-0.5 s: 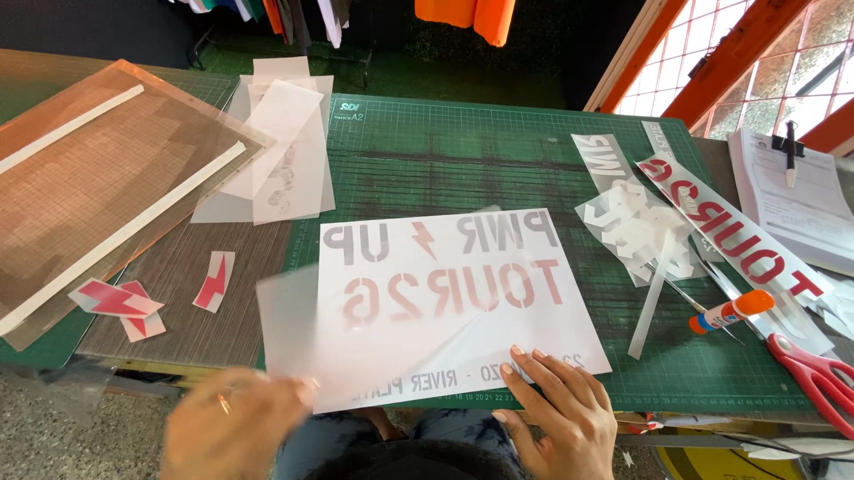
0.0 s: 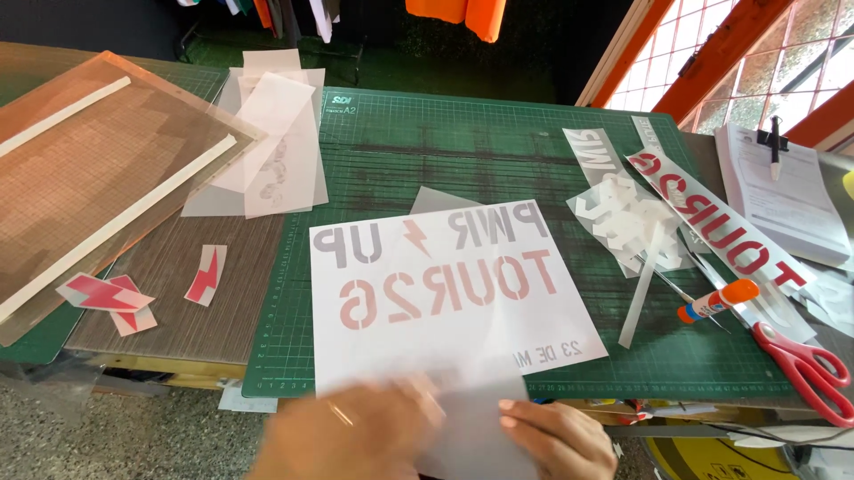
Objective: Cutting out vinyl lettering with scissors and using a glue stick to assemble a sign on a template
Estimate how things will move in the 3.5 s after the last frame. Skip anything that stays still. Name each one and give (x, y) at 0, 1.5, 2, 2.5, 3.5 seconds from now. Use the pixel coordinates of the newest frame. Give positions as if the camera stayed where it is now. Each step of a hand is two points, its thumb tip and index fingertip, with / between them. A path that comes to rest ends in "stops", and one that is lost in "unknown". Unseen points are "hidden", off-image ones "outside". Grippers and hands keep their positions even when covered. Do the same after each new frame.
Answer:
white printed template sheet: (451, 296) (451, 296) (451, 296) (456, 311) (537, 335)
translucent trapezoid sheet: (467, 400) (439, 205) (443, 136) (446, 148) (446, 148)
left hand: (414, 455)/(441, 409) (376, 241)/(370, 187) (471, 179)/(416, 146) (301, 222)/(316, 203) (297, 201)/(284, 213)

